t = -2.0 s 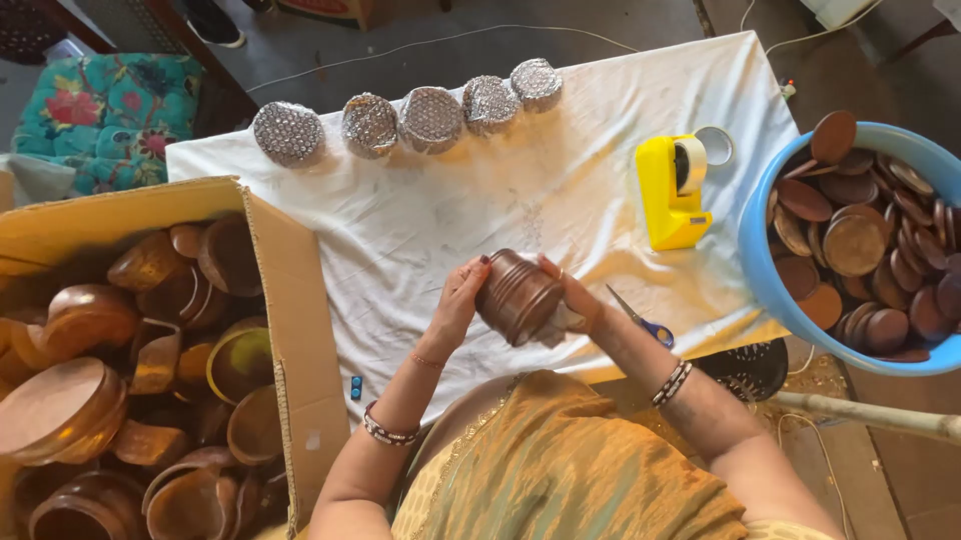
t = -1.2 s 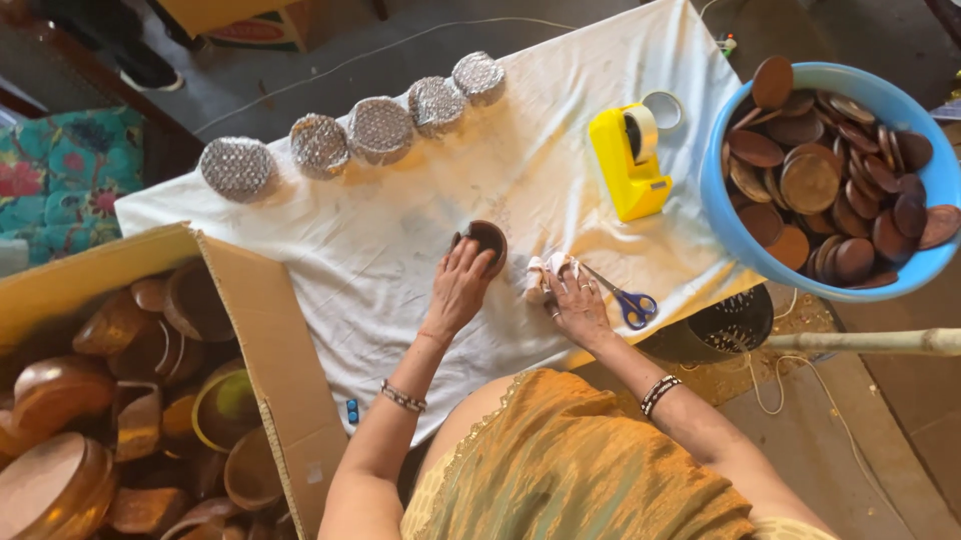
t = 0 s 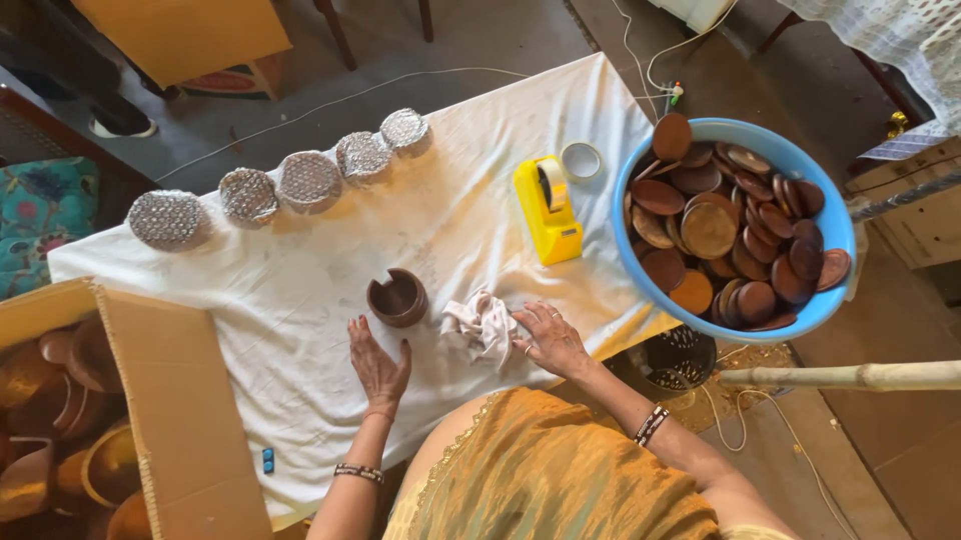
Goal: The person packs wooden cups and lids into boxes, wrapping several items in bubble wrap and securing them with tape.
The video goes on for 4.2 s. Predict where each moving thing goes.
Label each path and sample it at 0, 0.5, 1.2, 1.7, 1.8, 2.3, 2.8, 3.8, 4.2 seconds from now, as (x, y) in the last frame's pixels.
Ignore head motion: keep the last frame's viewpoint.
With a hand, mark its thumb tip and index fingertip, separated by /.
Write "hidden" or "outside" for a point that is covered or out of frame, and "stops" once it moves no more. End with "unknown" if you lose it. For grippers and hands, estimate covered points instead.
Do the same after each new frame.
white wiping rag: (479, 328) (490, 319) (550, 288) stops
left hand: (405, 341)/(360, 317) (487, 333)/(485, 307) (462, 351)/(455, 318) (465, 355)/(460, 328) (467, 355)/(461, 329) (468, 356)/(461, 332) (470, 355)/(463, 331) (459, 305)/(480, 297) (424, 315)/(435, 307)
right hand: (516, 344)/(515, 313) (547, 332)/(547, 303) (581, 292)/(584, 269) (770, 220)/(819, 198) (751, 227)/(790, 204) (753, 217)/(780, 184) (772, 215)/(778, 196) (567, 280)/(556, 264) (485, 308)/(468, 287)

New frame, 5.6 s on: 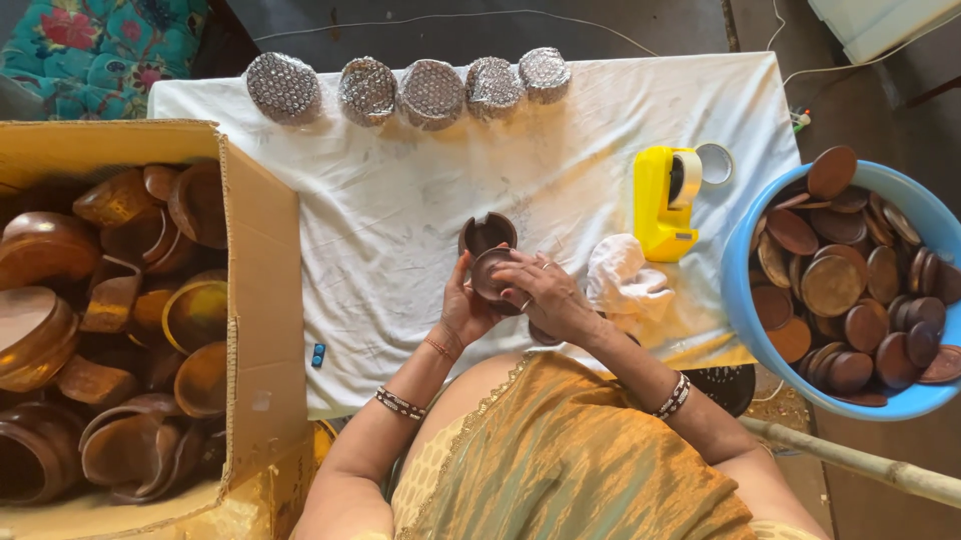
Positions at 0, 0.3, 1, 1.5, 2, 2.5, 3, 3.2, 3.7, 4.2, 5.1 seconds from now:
plain brown wooden coaster: (493, 273) (491, 274) (490, 286) (502, 235) (509, 227) (543, 254) stops
dark ringed wooden coaster: (545, 332) (545, 332) (545, 332) (545, 332) (545, 332) (546, 320) (531, 272) (511, 236) (490, 240) hidden hidden
small dark wooden coaster: hidden hidden hidden (458, 289) (457, 291) (464, 288) (459, 293) (460, 297) (472, 292) (497, 240) hidden
carved wooden coaster: hidden hidden (492, 307) (465, 301) (464, 303) (470, 299) (465, 303) (465, 306) (475, 305) (479, 303) (492, 241)
left hand: (464, 251)/(506, 246) (475, 258)/(495, 242) (477, 272)/(493, 272) (449, 274)/(458, 268) (447, 276)/(455, 274) (448, 268)/(462, 267) (447, 276)/(460, 275) (446, 280)/(458, 279) (458, 276)/(466, 271) (468, 276)/(478, 271) (447, 267)/(452, 257)
right hand: (509, 294)/(499, 268) (515, 278)/(522, 244) (516, 284)/(518, 279) (525, 228)/(530, 227) (526, 232)/(533, 234) (538, 317)/(545, 292) (540, 259)/(542, 253) (529, 227)/(530, 220) (499, 276)/(501, 273) (513, 239)/(513, 234) (508, 241)/(509, 250)

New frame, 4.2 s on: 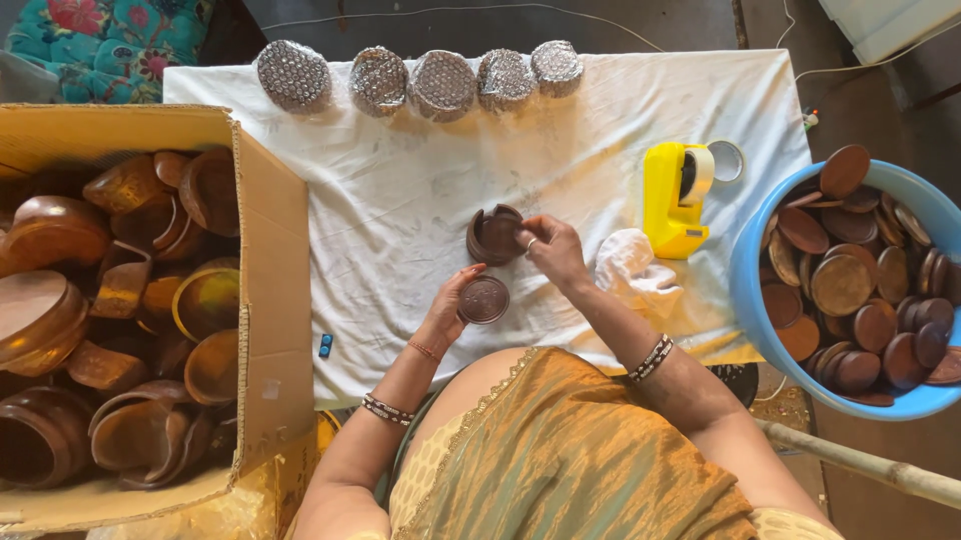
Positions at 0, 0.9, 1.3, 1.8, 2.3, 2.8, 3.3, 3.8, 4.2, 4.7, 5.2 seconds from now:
carved wooden coaster: (482, 299) (496, 237) (498, 227) (491, 228) (528, 232) (565, 257) stops
left hand: (472, 271)/(482, 266) (451, 262)/(456, 251) (449, 263)/(456, 255) (473, 253)/(463, 229) (484, 266)/(469, 230) (449, 278)/(434, 259) (447, 280)/(445, 267) (453, 281)/(450, 271) stops
right hand: (517, 234)/(517, 229) (512, 236)/(513, 245) (521, 254)/(522, 264) (507, 240)/(518, 253) (541, 245)/(541, 248) (644, 279)/(637, 277) (882, 312)/(909, 309) (809, 332)/(863, 299) (933, 291)/(937, 276) (892, 278)/(935, 257) (911, 291)/(927, 271)

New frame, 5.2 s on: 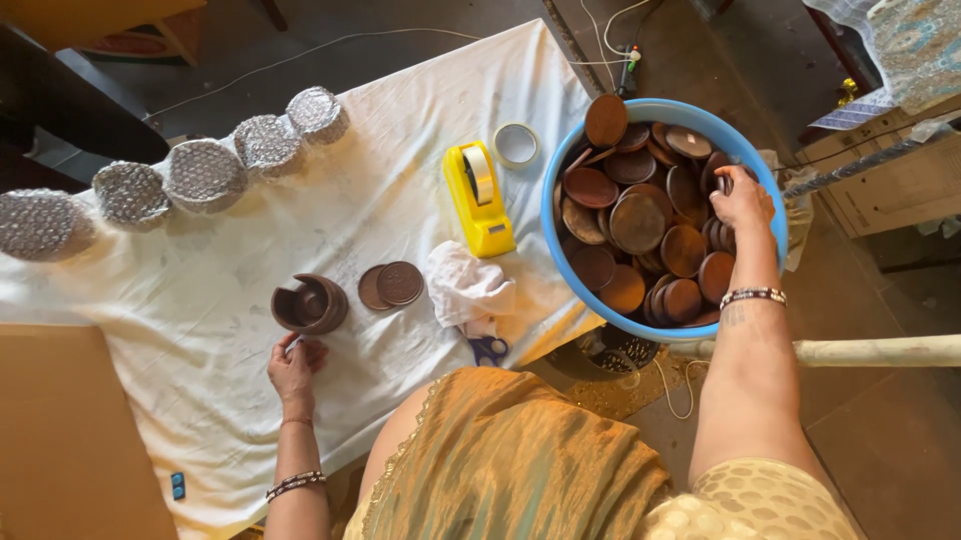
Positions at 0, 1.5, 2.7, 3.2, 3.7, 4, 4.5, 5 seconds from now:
small dark wooden coaster: hidden (274, 217) (274, 217) (275, 221) (284, 225) (291, 234) (275, 247) (255, 269)
left hand: (300, 342)/(298, 333) (309, 336)/(305, 322) (308, 239)/(311, 213) (310, 243)/(302, 202) (298, 243)/(300, 207) (317, 255)/(300, 216) (314, 262)/(289, 226) (290, 280)/(258, 246)
right hand: (712, 194)/(719, 171) (362, 308)/(357, 299) (401, 308)/(414, 313) (395, 309)/(411, 315) stops

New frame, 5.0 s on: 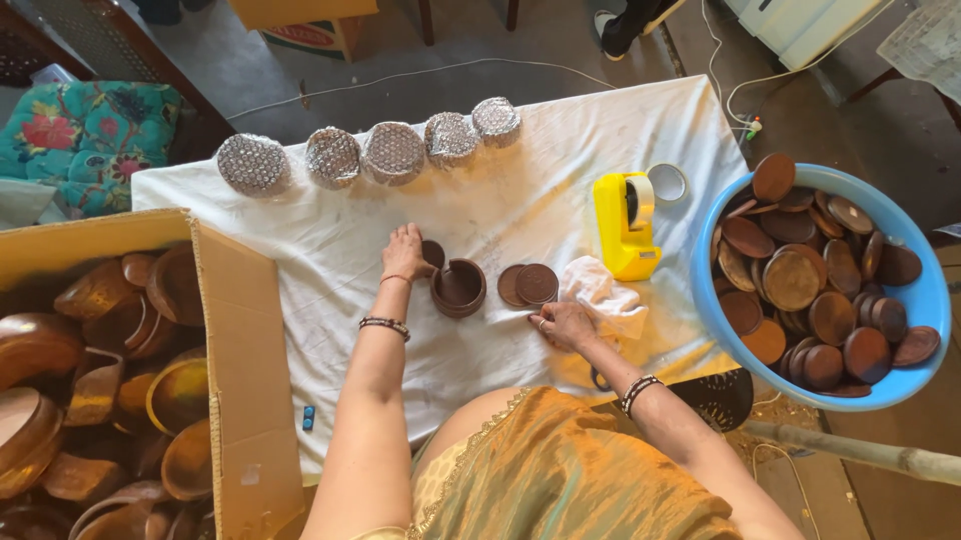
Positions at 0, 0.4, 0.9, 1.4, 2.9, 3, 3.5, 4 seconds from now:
small dark wooden coaster: (429, 255) (429, 250) (442, 287) hidden hidden hidden hidden hidden
round brown wooden coaster: hidden hidden hidden hidden hidden (761, 206) (536, 252) (462, 291)
smooth reddish wooden coaster: hidden hidden hidden hidden (738, 216) (739, 220) (539, 281) (495, 305)
left hand: (437, 270)/(417, 233) (432, 250)/(428, 238) (449, 290)/(448, 274) (457, 302)/(432, 267) (470, 300)/(433, 259) (469, 299)/(433, 260) (436, 270)/(432, 250) (433, 274)/(435, 254)
right hand: (530, 318)/(543, 328) (533, 316)/(546, 325) (531, 315)/(544, 322) (528, 322)/(539, 325) (756, 215)/(765, 206) (758, 223)/(768, 213) (552, 274)/(546, 253) (501, 300)/(488, 277)

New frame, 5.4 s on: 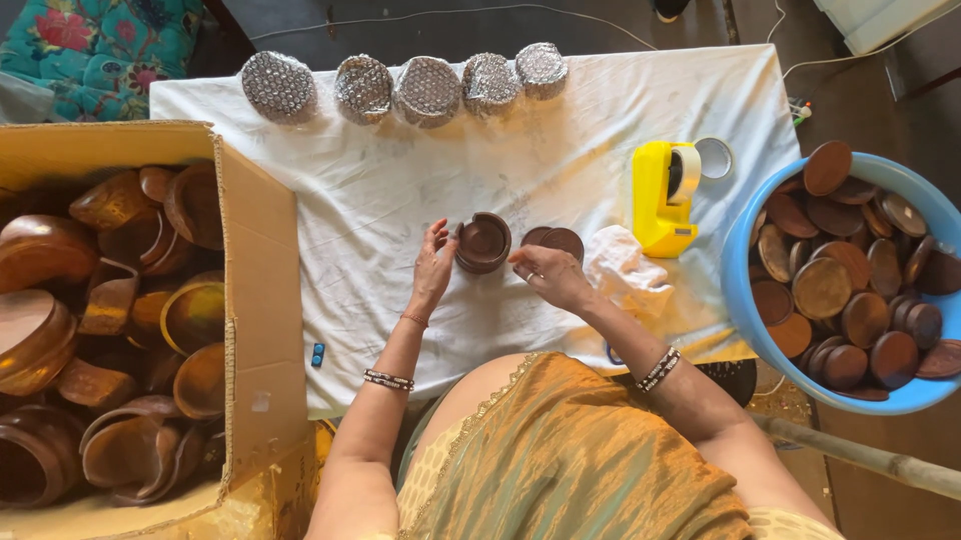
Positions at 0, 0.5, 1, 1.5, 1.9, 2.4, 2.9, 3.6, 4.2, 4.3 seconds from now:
dark patterned wooden coaster: hidden hidden hidden hidden hidden hidden hidden (625, 230) (470, 241) (470, 241)
right hand: (515, 268)/(511, 259) (659, 227)/(658, 223) (782, 239)/(789, 236) (749, 213)/(773, 190) (772, 233)/(777, 215) (877, 248)/(921, 237) (763, 223)/(795, 201) (652, 242)/(643, 220) (523, 273)/(519, 264) (536, 279)/(536, 271)

